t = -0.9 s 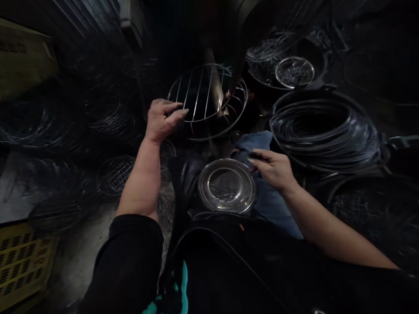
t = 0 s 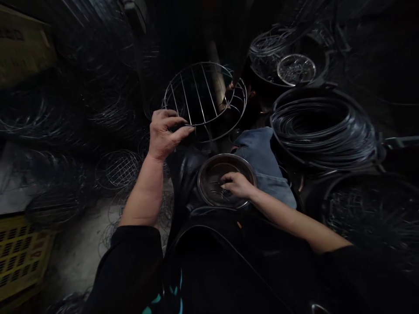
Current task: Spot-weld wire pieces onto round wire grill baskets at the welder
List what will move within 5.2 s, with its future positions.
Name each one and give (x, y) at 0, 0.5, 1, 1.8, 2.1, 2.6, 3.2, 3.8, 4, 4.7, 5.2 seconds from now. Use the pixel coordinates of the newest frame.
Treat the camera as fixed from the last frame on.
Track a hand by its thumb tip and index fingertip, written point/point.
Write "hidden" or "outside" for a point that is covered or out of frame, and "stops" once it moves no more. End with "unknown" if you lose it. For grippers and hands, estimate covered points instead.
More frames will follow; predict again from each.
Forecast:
round wire grill basket: (204, 100) (202, 98) (203, 87) (209, 75) (210, 74) (210, 78) (215, 81) (214, 82) (212, 83) (209, 87) (209, 81)
short wire piece: hidden (236, 127) (228, 110) (230, 100) (230, 97) (229, 99) (228, 104) (229, 101) (227, 99) hidden hidden
left hand: (191, 128)/(185, 123) (192, 127)/(187, 124) (194, 121)/(189, 117) (196, 106)/(191, 103) (196, 104)/(191, 101) (194, 101)/(190, 98) (198, 101)/(192, 99) (198, 103)/(194, 98) (198, 104)/(193, 100) (202, 110)/(198, 108) (205, 110)/(201, 107)
right hand: (223, 186)/(219, 184) (238, 132)/(236, 129) (228, 110)/(226, 111) (232, 98)/(231, 100) (233, 96)/(231, 97) (231, 103)/(226, 102) (231, 103)/(227, 104) (222, 188)/(219, 191) (223, 189)/(220, 189) (234, 105)/(231, 105) (230, 101)/(227, 101)

